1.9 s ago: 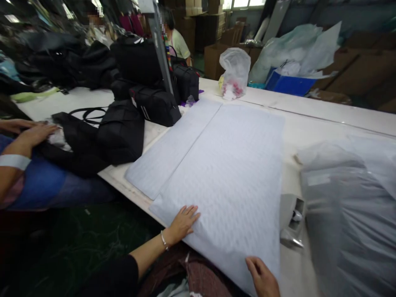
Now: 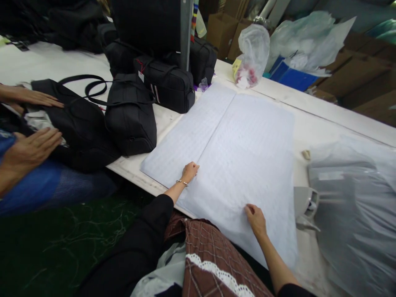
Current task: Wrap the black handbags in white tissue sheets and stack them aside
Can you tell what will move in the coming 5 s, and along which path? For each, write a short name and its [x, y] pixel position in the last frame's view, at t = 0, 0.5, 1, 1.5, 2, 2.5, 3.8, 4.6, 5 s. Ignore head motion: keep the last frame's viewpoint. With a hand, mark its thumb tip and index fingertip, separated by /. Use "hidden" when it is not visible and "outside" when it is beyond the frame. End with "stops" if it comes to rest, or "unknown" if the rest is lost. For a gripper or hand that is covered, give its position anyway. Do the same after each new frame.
white tissue sheet: [244, 169] [246, 166] [250, 169] [250, 169] [258, 165] [261, 162] [245, 161] [248, 159] [249, 156]
white tissue sheet: [189, 135] [189, 135] [189, 135] [189, 135] [189, 135] [189, 135] [194, 130] [195, 130] [199, 131]
left hand: [198, 166]/[198, 170] [205, 166]/[203, 168] [194, 164]/[193, 169] [197, 173]/[194, 176] [200, 167]/[198, 171] [195, 179]/[195, 180] [180, 172]/[181, 173] [183, 169]/[183, 170] [191, 177]/[192, 178]
right hand: [247, 207]/[247, 205] [242, 199]/[250, 194] [265, 188]/[274, 186] [276, 183]/[279, 187] [279, 173]/[287, 175] [207, 184]/[209, 172] [198, 187]/[198, 175] stops

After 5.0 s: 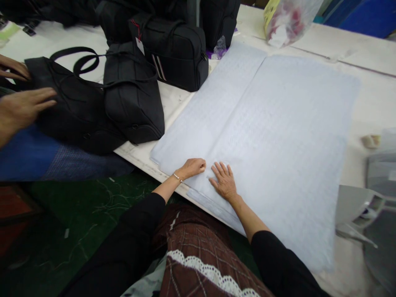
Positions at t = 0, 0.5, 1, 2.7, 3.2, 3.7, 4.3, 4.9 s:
white tissue sheet: [212, 114] [210, 112] [206, 112] stops
piece of clear tape: hidden hidden hidden hidden [369, 245] [302, 221] [208, 171] [213, 172]
left hand: [203, 168]/[204, 170] [205, 171]/[206, 171] [206, 175]/[209, 167] [203, 181]/[210, 166] [204, 182]/[210, 165] [201, 187]/[210, 167] stops
right hand: [211, 179]/[211, 167] [218, 150]/[220, 154] [226, 146]/[226, 150] unknown

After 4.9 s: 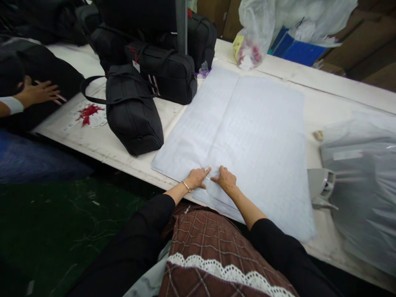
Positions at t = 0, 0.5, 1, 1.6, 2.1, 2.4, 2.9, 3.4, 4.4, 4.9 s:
white tissue sheet: [260, 148] [260, 148] [253, 150] [260, 140] [263, 133] [265, 131] [263, 120] [267, 123] [269, 144] [269, 144]
right hand: [213, 177]/[219, 171] [207, 198]/[206, 181] [216, 170]/[215, 168] [221, 116]/[224, 119] [229, 108]/[230, 111] [231, 106]/[232, 108] [231, 107]/[232, 108] [239, 108]/[242, 107] [330, 194]/[329, 197] [340, 210]/[337, 211]

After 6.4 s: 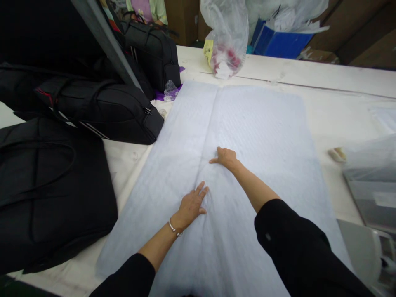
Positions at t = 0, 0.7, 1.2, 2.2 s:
white tissue sheet: [266, 177] [264, 164] [257, 142] [256, 141]
left hand: [204, 211]/[209, 189] [209, 169]/[211, 158] stops
right hand: [211, 161]/[218, 154] [220, 143]/[220, 140] [213, 104]/[213, 107] [222, 109]/[221, 104]

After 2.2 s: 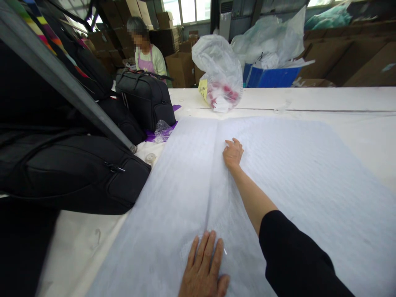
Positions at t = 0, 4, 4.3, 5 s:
white tissue sheet: [297, 202] outside stops

